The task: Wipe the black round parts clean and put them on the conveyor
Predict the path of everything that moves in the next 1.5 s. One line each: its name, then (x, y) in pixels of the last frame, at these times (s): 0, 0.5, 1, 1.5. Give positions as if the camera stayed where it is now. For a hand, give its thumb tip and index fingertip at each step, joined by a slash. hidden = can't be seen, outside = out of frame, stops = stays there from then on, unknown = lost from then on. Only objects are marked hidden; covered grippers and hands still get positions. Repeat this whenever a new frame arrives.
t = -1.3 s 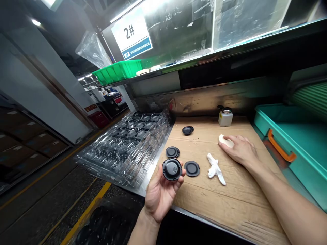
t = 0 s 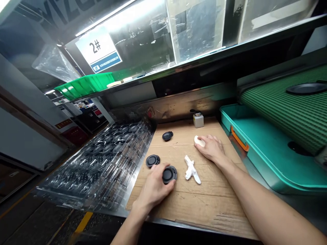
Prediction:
black round lid: (168, 175) (157, 158) (176, 151) (187, 134)
left hand: (170, 178)/(168, 165) (164, 163)/(160, 152) (183, 154)/(179, 144) (193, 136)/(188, 129)

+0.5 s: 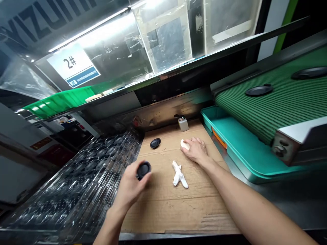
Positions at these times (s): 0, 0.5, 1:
black round lid: (144, 169) (163, 159) (174, 140)
left hand: (151, 173)/(147, 162) (169, 161)/(166, 151) (179, 142)/(174, 135)

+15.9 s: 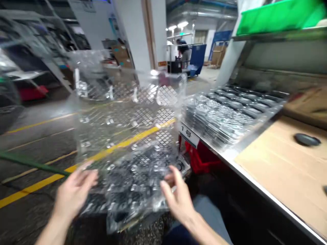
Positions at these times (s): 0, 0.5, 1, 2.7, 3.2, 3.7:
clear plastic tray: (128, 136) (141, 178) (132, 156) (149, 167) (183, 148) hidden
right hand: (167, 186)/(172, 170) (176, 179)/(177, 180) (177, 172)/(179, 166) (189, 162)/(189, 159) (203, 183)/(201, 178) outside

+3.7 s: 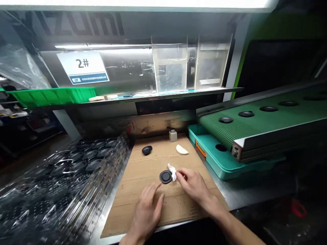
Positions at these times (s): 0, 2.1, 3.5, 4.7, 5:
black round lid: (225, 120) (233, 111) (157, 156) stops
cream half-round sponge: (182, 150) (182, 150) (162, 150) (165, 154) (166, 155)
left hand: (163, 197)/(164, 184) (225, 115)/(221, 112) (156, 150)/(161, 149) (157, 151)/(161, 150) (157, 152)/(159, 151)

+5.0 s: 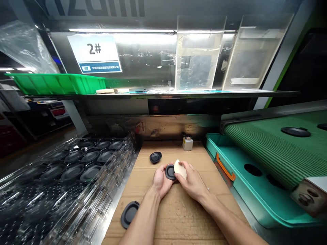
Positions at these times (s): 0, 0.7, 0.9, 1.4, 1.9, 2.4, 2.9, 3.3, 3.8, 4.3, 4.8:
cream half-round sponge: (180, 169) (194, 167) (195, 169) stops
white twisted cloth: (196, 196) (196, 196) (191, 185) (191, 136) (190, 136) (188, 137) (183, 142) (178, 147) (169, 169) (172, 171) (169, 169)
right hand: (178, 173)/(178, 164) (195, 166)/(198, 163) (190, 185)/(191, 184) (192, 136)/(190, 136) (190, 136)/(189, 137) (189, 136)/(189, 137) (189, 135)/(188, 137) (180, 148)/(180, 148) (171, 171)/(169, 173) (173, 172)/(171, 174) (173, 169)/(170, 171)

